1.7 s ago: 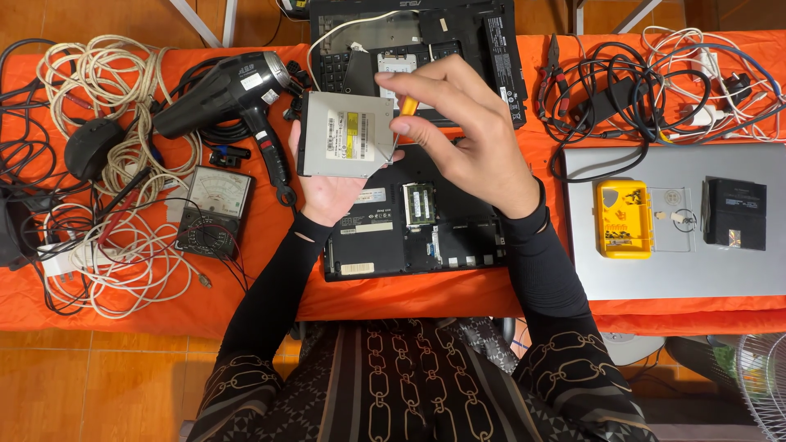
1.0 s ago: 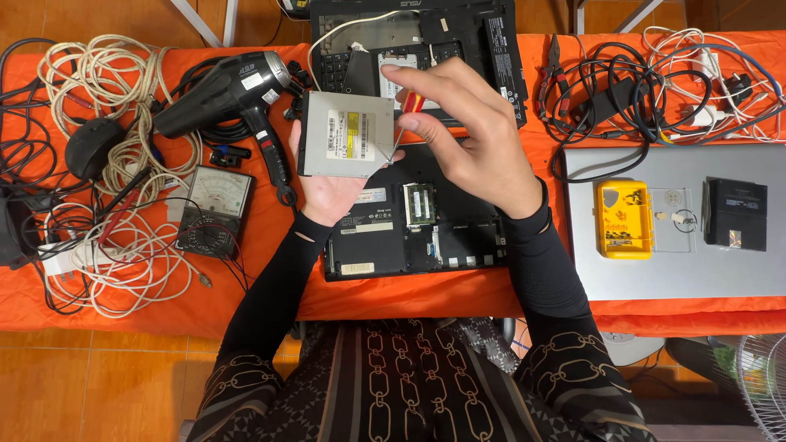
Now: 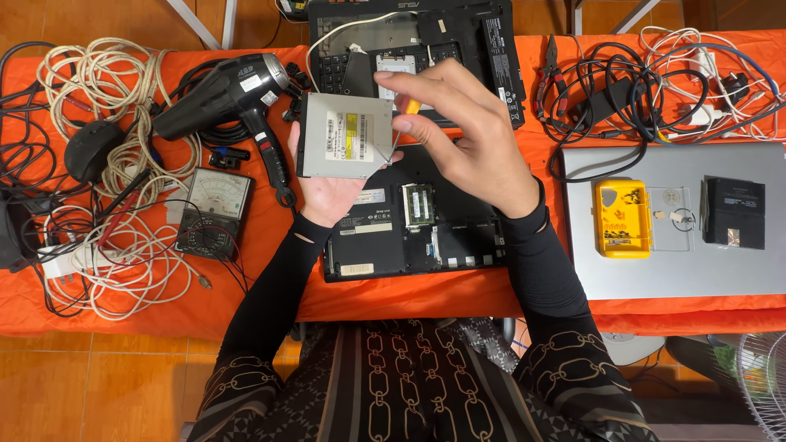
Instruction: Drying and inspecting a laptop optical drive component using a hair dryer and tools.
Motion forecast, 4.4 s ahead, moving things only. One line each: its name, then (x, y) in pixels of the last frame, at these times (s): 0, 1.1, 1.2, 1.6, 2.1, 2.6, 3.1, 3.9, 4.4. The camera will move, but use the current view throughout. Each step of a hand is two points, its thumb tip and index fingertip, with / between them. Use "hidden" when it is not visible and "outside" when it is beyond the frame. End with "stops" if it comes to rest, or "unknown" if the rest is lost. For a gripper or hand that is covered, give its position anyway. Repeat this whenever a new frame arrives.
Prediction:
silver laptop optical drive: (345, 135) (347, 135) (346, 134) (345, 136) (349, 140) (350, 141) (351, 143) (364, 138) (355, 126)
red and yellow screwdriver: (409, 109) (414, 107) (412, 105) (408, 109) (414, 107) (426, 98) (432, 95) (439, 96) (483, 76)
left hand: (289, 123)/(360, 102) (289, 122)/(362, 102) (290, 123)/(361, 103) (290, 124)/(360, 102) (294, 131)/(362, 109) (298, 131)/(363, 111) (301, 134)/(359, 113) (307, 132)/(355, 119) (365, 164)/(360, 135)
right hand: (396, 124)/(386, 78) (397, 122)/(392, 76) (399, 120)/(395, 75) (395, 124)/(389, 74) (402, 119)/(406, 73) (428, 99)/(429, 60) (432, 98)/(434, 66) (440, 88)/(445, 73) (507, 57)/(522, 48)

